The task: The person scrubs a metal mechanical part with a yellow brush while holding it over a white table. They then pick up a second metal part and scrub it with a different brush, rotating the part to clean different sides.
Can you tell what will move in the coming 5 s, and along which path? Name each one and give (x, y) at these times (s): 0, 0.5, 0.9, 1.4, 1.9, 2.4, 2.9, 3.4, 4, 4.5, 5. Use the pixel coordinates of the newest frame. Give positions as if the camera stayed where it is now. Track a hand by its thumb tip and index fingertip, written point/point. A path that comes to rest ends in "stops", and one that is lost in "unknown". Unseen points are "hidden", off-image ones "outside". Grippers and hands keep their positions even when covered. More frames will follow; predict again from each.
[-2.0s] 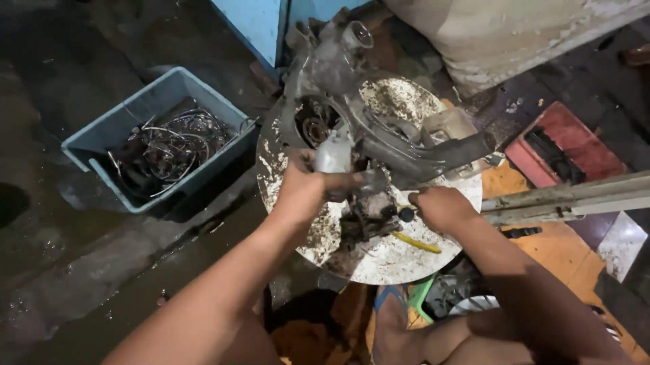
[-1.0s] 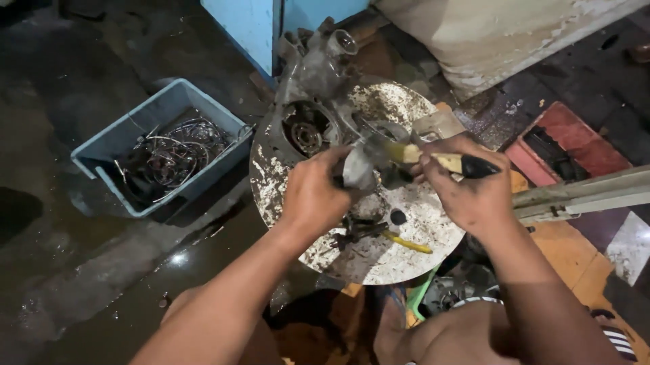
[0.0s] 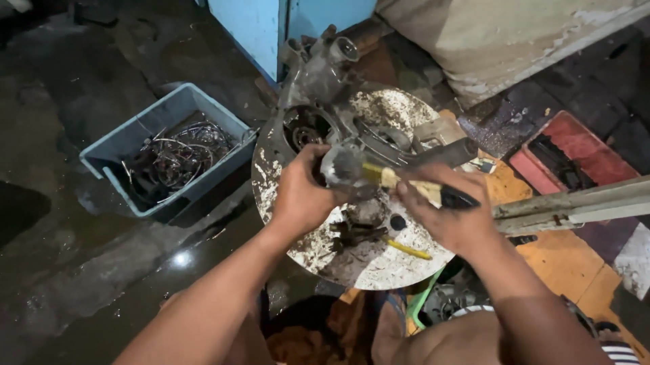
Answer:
small gray metal part with round pulley: (342, 166) (332, 154) (337, 163) (344, 168) (347, 175) (352, 177) (349, 175) (342, 169) (342, 165) (339, 164) (339, 160)
yellow paintbrush with black handle tip: (411, 186) (413, 183) (422, 165) (427, 175) (420, 189) (423, 188) (426, 183) (428, 174) (435, 167) (434, 170) (431, 181)
left hand: (361, 193)/(340, 151) (348, 183)/(324, 145) (344, 192)/(339, 151) (352, 196)/(343, 156) (338, 189)/(340, 172) (333, 195)/(344, 174) (329, 193)/(338, 169) (353, 195)/(337, 156) (356, 198)/(335, 152) (352, 191)/(330, 150) (347, 172)/(332, 139)
right hand: (391, 186)/(396, 180) (391, 185)/(399, 179) (406, 165)/(406, 160) (420, 182)/(420, 178) (441, 216)/(421, 182) (445, 214)/(423, 180) (442, 203)/(430, 176) (414, 178)/(415, 169) (420, 170)/(423, 167) (420, 169)/(419, 165) (414, 180)/(414, 172)

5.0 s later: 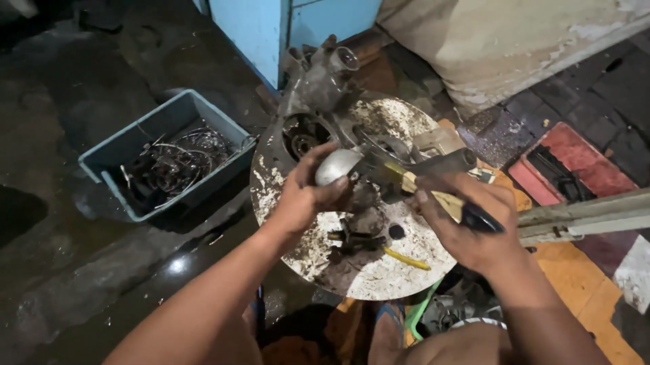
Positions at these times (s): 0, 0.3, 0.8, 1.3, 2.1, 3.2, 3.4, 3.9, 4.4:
yellow paintbrush with black handle tip: (432, 193) (416, 196) (399, 210) (401, 215) (386, 214) (424, 190) (417, 205) (418, 205) (416, 212)
left hand: (347, 182)/(332, 149) (340, 161)/(337, 153) (333, 157)/(324, 150) (311, 152)/(323, 148) (325, 155)/(322, 162) (354, 194)/(344, 147) (357, 198)/(344, 148) (355, 193)/(344, 143) (336, 197)/(341, 146)
right hand: (414, 191)/(414, 183) (398, 196)/(401, 190) (391, 209)/(389, 209) (380, 219)/(382, 215) (371, 241)/(370, 218) (409, 191)/(410, 182) (400, 203)/(402, 196) (400, 207)/(402, 201) (399, 209)/(403, 207)

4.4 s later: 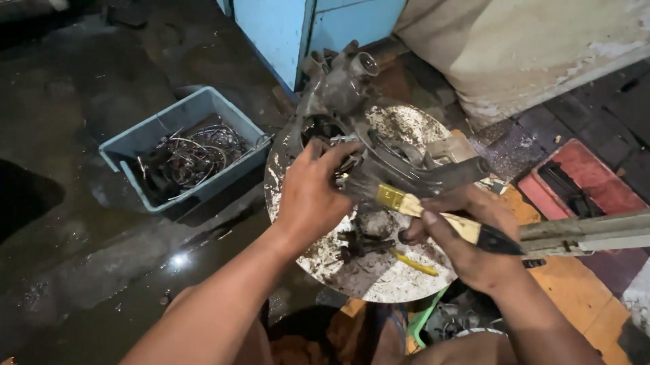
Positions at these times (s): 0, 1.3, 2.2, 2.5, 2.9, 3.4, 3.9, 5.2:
small gray metal part with round pulley: (354, 170) (365, 181) (359, 170) (353, 169) (358, 176) (362, 180) (361, 178) (359, 183)
yellow paintbrush with black handle tip: (432, 213) (439, 207) (449, 200) (437, 208) (442, 196) (433, 210) (430, 208) (451, 190)
left hand: (352, 196)/(359, 146) (359, 206)/(368, 164) (364, 200)/(355, 162) (373, 193)/(340, 136) (358, 202)/(350, 145) (381, 208)/(363, 135) (349, 209)/(361, 134) (348, 202)/(353, 166)
right hand: (415, 209)/(418, 208) (427, 211)/(431, 212) (433, 197)/(433, 190) (425, 203)/(428, 196) (430, 196)/(429, 193) (420, 216)/(419, 208) (416, 210)/(417, 205) (439, 187)/(438, 182)

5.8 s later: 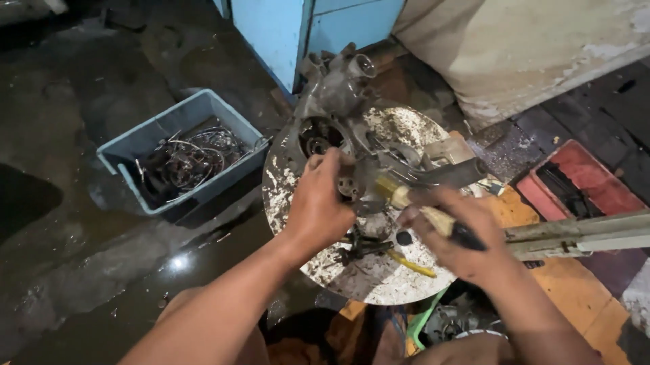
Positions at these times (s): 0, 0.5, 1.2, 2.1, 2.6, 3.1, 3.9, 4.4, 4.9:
small gray metal part with round pulley: (355, 182) (355, 181) (350, 176) (345, 176) (342, 172) (341, 168) (350, 170) (341, 173) (345, 175)
yellow paintbrush with black handle tip: (421, 208) (434, 209) (441, 211) (430, 215) (428, 198) (441, 190) (449, 196) (435, 202) (441, 191)
left hand: (350, 209)/(353, 168) (352, 206)/(352, 159) (357, 200)/(355, 154) (354, 197)/(350, 158) (355, 192)/(331, 159) (357, 193)/(337, 158) (361, 195)/(342, 160) (360, 195)/(343, 157) (364, 199)/(343, 162)
right hand: (407, 214)/(405, 200) (423, 208)/(423, 209) (423, 211)/(421, 207) (413, 220)/(416, 213) (415, 204)/(413, 194) (433, 189)/(429, 182) (431, 193)/(430, 193) (431, 210)/(434, 198) (439, 203)/(436, 184)

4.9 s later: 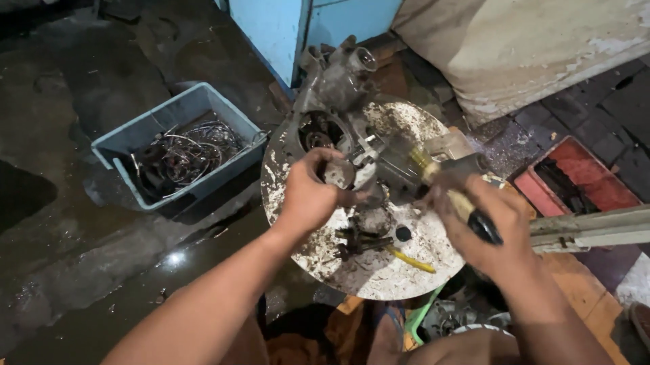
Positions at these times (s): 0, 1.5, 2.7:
yellow paintbrush with black handle tip: (445, 189) (390, 232) (442, 201)
left hand: (366, 196)/(344, 159) (336, 147)/(335, 163) (331, 140)/(348, 160)
right hand: (442, 200)/(439, 181) (376, 237)/(372, 231) (439, 195)/(438, 191)

